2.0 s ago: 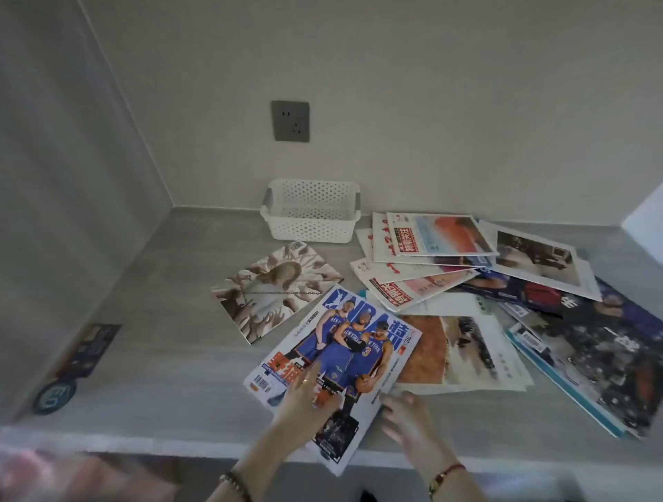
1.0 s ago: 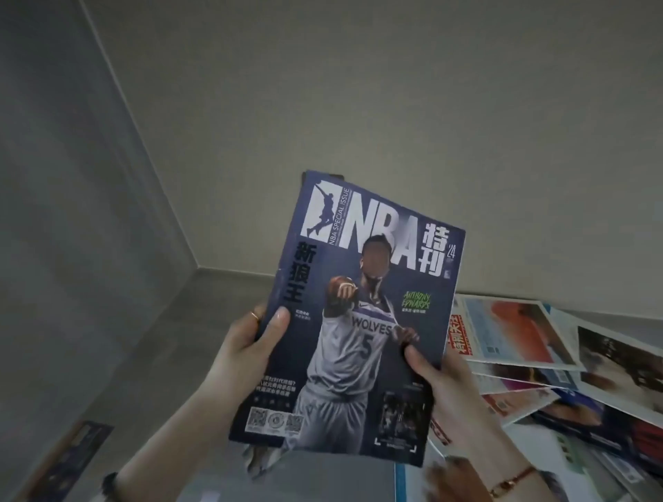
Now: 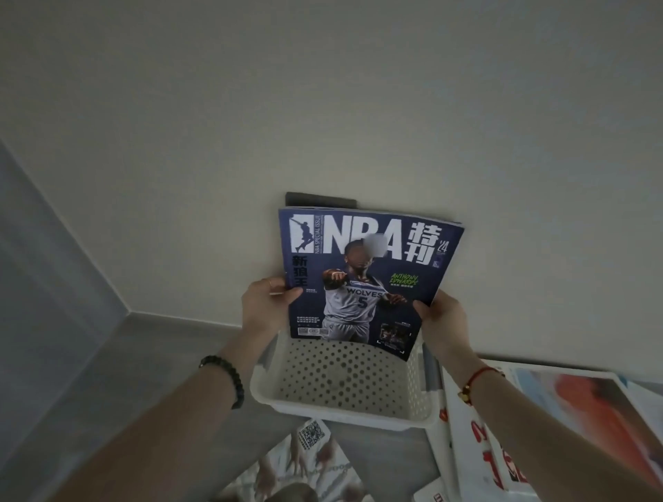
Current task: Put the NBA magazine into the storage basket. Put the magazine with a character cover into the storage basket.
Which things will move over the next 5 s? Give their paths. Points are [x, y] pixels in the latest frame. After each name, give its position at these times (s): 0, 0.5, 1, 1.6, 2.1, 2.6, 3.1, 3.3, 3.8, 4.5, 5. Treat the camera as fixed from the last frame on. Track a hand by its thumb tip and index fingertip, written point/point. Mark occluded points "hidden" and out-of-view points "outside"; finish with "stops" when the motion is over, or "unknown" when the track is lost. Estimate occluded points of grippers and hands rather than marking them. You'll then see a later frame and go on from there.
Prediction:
blue NBA magazine: [359, 285] [418, 263] stops
magazine with girl and reaching hands cover: [298, 476] [298, 476] outside outside outside [401, 386] [359, 277] [357, 284] [344, 309] [334, 301] [334, 301]
left hand: [298, 290]/[297, 285] [282, 309]/[271, 299] outside outside outside outside [291, 302]/[281, 332] [299, 298]/[299, 313] [295, 302]/[286, 300] [351, 374]/[345, 375] [485, 468]/[477, 474]
right hand: [416, 302]/[413, 295] [433, 316]/[440, 297] outside outside outside outside [437, 309]/[419, 305] [413, 305]/[402, 300] [396, 309]/[399, 307] [611, 458]/[603, 432] outside

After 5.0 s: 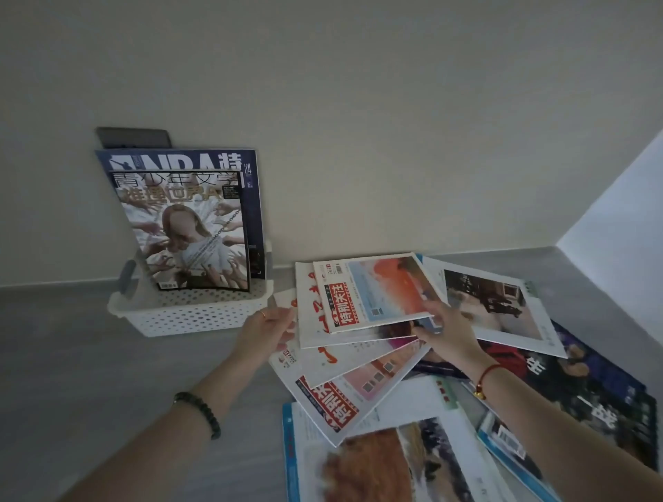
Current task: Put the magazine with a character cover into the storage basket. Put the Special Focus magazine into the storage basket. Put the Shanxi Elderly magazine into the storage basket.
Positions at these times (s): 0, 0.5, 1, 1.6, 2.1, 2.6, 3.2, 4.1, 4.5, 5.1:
Special Focus magazine with red sunset cover: [378, 292] [378, 282] [362, 325] [245, 232] [192, 215] [193, 231] stops
Shanxi Elderly magazine with brown landscape cover: [313, 316] [313, 316] [313, 316] [313, 316] [313, 316] [313, 316] [313, 316] [366, 298] [364, 328] [329, 275]
left hand: [295, 309]/[294, 316] [325, 321]/[328, 327] [333, 335]/[326, 319] [181, 237]/[191, 224] [135, 225]/[135, 220] [142, 235]/[121, 232] [186, 246]/[179, 249] [333, 337]/[338, 347] [340, 348]/[329, 331] [275, 269]/[282, 244]
right hand: [413, 331]/[418, 306] [388, 311]/[385, 295] [354, 355]/[343, 351] [298, 230]/[291, 220] [238, 213]/[244, 209] [239, 228]/[248, 224] [333, 242]/[329, 230] [388, 324]/[382, 319] [360, 358]/[351, 357] [375, 259]/[372, 244]

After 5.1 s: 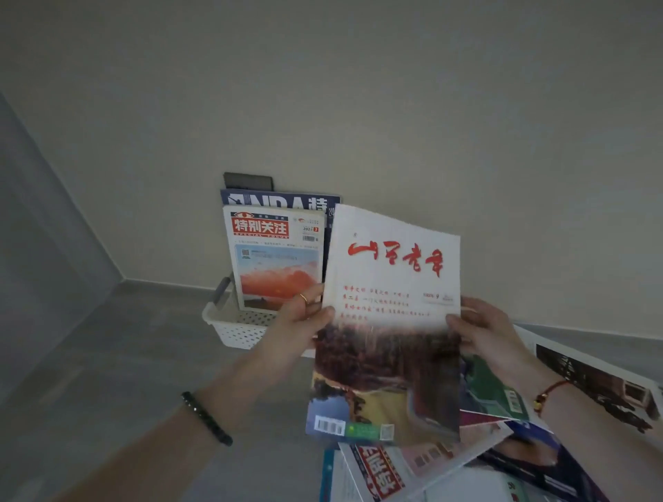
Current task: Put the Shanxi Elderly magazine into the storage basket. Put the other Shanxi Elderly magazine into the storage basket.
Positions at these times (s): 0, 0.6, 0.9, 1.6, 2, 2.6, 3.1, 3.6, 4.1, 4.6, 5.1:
Shanxi Elderly magazine with brown landscape cover: [388, 326] [274, 230] [278, 260] [279, 258] [279, 258] [279, 258] [279, 258] [279, 258] [279, 258] hidden hidden
Shanxi Elderly magazine with green landscape cover: [489, 391] [489, 391] [489, 391] [489, 391] [489, 391] [443, 360] [449, 366] [429, 349] [252, 205] [254, 244] [266, 251]
left hand: [335, 311]/[345, 289] [219, 229]/[218, 225] [232, 256]/[227, 251] [237, 259]/[226, 257] [307, 291]/[303, 287] [385, 373]/[383, 379] [422, 378]/[415, 384] [376, 356]/[386, 328] [222, 218]/[222, 210] [232, 259]/[221, 255] [238, 257]/[230, 255]
right hand: [443, 318]/[442, 302] [324, 231]/[325, 227] [324, 256]/[330, 254] [350, 263]/[353, 256] [447, 312]/[453, 297] [439, 411]/[442, 366] [422, 397]/[426, 397] [465, 325]/[462, 307] [343, 222]/[341, 216] [327, 258]/[322, 265] [330, 261]/[333, 259]

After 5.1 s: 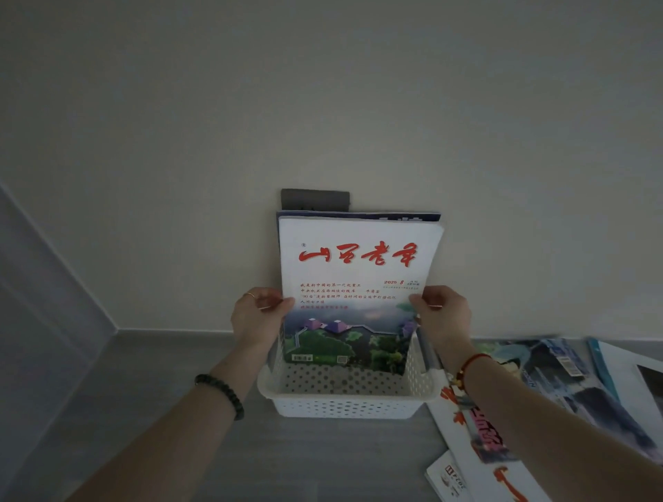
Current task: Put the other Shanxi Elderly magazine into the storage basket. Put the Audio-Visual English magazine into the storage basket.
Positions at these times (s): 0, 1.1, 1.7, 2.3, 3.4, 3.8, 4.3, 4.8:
Shanxi Elderly magazine with green landscape cover: [352, 297] [366, 227] stops
Audio-Visual English magazine: [549, 393] [536, 399] [566, 408] [556, 432] [347, 303] [350, 307] stops
left hand: [292, 298]/[280, 296] [523, 432]/[516, 435] [580, 453]/[528, 434] [535, 461]/[539, 430] [296, 311]/[286, 307] [298, 308]/[285, 310] [350, 327]/[338, 336] [513, 417]/[502, 423]
right hand: [414, 294]/[418, 292] [598, 473]/[580, 400] [586, 461]/[571, 448] [601, 417]/[578, 370] [400, 309]/[404, 313] [400, 309]/[400, 306] [511, 329]/[508, 321] [662, 459]/[658, 424]

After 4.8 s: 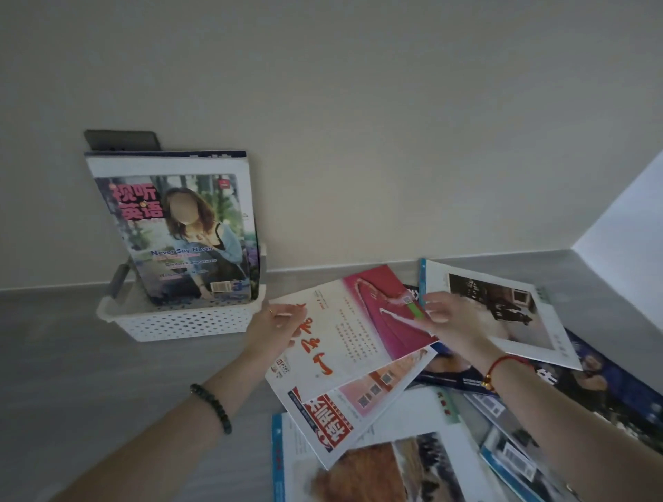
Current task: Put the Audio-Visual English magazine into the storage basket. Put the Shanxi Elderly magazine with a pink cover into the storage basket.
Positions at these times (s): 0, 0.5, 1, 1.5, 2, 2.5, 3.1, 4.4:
blue NBA magazine: [202, 154] [202, 154] [202, 154] [202, 154] [202, 154] [202, 154] [190, 166] [197, 152]
Shanxi Elderly magazine with pink cover: [350, 329] [358, 327] [369, 334] [345, 274] [203, 191] [219, 246] [222, 256] [231, 240]
left hand: [306, 306]/[299, 312] [356, 369]/[362, 380] [350, 361]/[351, 354] [287, 280]/[302, 263] [89, 183]/[98, 177] [136, 226]/[117, 212] [130, 230]/[131, 217] [127, 222]/[113, 215]
right hand: [410, 321]/[417, 300] [391, 359]/[375, 329] [369, 380]/[378, 389] [382, 259]/[388, 240] [245, 190]/[240, 189] [230, 222]/[258, 209] [212, 229]/[248, 206] [236, 221]/[265, 196]

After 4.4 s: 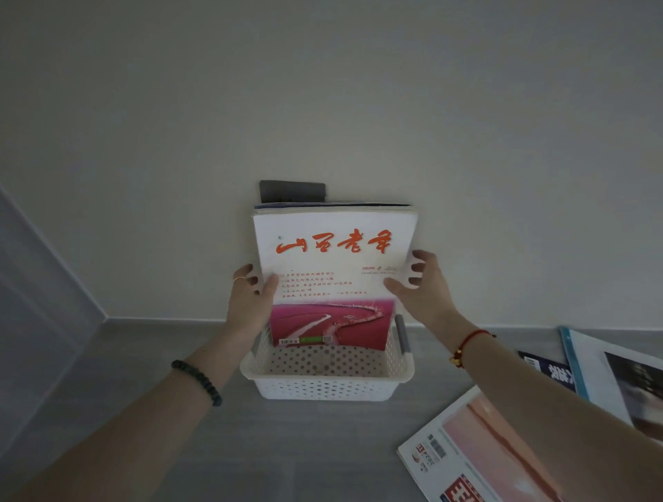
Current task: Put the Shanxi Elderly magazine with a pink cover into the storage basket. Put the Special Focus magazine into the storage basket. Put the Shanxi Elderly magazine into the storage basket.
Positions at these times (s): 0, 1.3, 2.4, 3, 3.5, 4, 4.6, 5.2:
Shanxi Elderly magazine with pink cover: [334, 282] [393, 251] stops
Special Focus magazine with pink field cover: [482, 457] [515, 490] [448, 364] [330, 267] [328, 291] [313, 292] stops
white magazine with furniture photo and teal edge: [624, 381] [624, 381] [624, 381] [624, 381] [624, 381] [624, 381] [624, 381] [588, 384]
left hand: [276, 272]/[257, 262] outside [392, 380]/[395, 356] [278, 269]/[274, 269] [278, 291]/[259, 301] [369, 332]/[364, 353] [566, 420]/[584, 435] outside
right hand: [385, 279]/[412, 252] [598, 501]/[604, 493] [520, 401]/[499, 376] [380, 281]/[378, 284] [376, 302]/[379, 300] [505, 377]/[509, 357] outside outside

